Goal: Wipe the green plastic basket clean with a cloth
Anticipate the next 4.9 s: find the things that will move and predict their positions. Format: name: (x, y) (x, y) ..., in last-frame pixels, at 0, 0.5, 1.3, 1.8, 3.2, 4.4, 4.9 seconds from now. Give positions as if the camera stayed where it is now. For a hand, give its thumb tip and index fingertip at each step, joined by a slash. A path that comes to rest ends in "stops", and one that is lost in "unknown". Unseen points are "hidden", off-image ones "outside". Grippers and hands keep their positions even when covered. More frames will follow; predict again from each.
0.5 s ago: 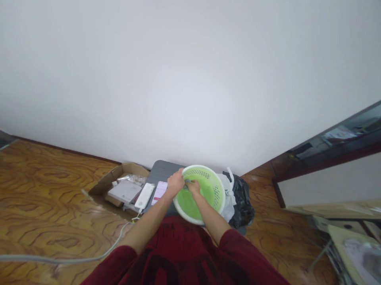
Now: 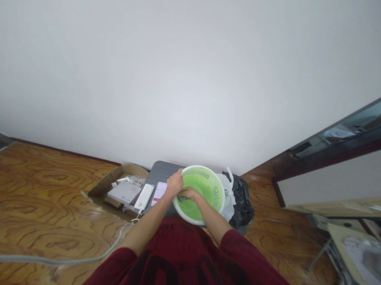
small gray cloth: (182, 198) (203, 174) (204, 171) (206, 170) (202, 196) (221, 190) (223, 195)
right hand: (180, 191)/(182, 189) (203, 173)/(202, 172) (204, 170)/(204, 169) (206, 168)/(205, 167) (203, 196)/(201, 197) (222, 196)/(217, 191) (224, 200)/(217, 198)

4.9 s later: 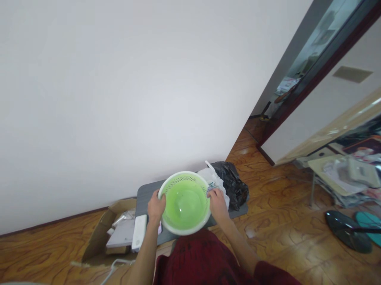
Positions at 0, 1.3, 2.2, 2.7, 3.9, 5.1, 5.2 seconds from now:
small gray cloth: (211, 191) (204, 181) (204, 190) (190, 174) (208, 203) (204, 205) (203, 209)
left hand: (163, 194)/(159, 190) (162, 195)/(160, 190) (166, 218)/(154, 208) (165, 218)/(155, 206) (165, 218)/(155, 207) (165, 219)/(161, 214) (165, 219)/(162, 214)
right hand: (213, 196)/(206, 197) (207, 183)/(201, 180) (210, 193)/(203, 189) (194, 175)/(188, 174) (212, 205)/(207, 202) (208, 206)/(203, 203) (206, 211)/(201, 208)

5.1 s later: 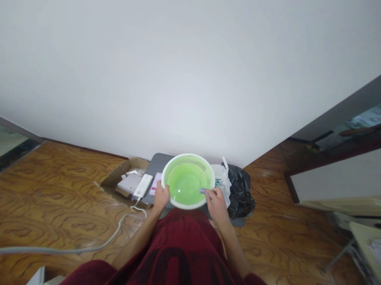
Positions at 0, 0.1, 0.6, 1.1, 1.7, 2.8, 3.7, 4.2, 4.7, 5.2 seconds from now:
small gray cloth: (204, 192) (201, 194) (208, 185) (206, 191) (202, 196) (211, 181) (210, 181) (209, 189) (206, 195) (214, 182)
right hand: (207, 195)/(203, 190) (203, 197)/(200, 193) (211, 189)/(208, 184) (209, 194)/(205, 189) (207, 200)/(202, 194) (214, 184)/(210, 180) (213, 185)/(209, 181) (212, 192)/(208, 189) (210, 198)/(205, 195) (218, 186)/(213, 183)

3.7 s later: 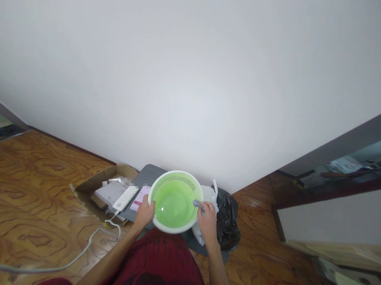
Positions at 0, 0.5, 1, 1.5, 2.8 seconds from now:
small gray cloth: (198, 204) (196, 213) (191, 219) (202, 205) (191, 221)
right hand: (201, 209)/(198, 204) (198, 217)/(195, 212) (195, 224)/(191, 219) (205, 211)/(201, 207) (195, 226)/(190, 220)

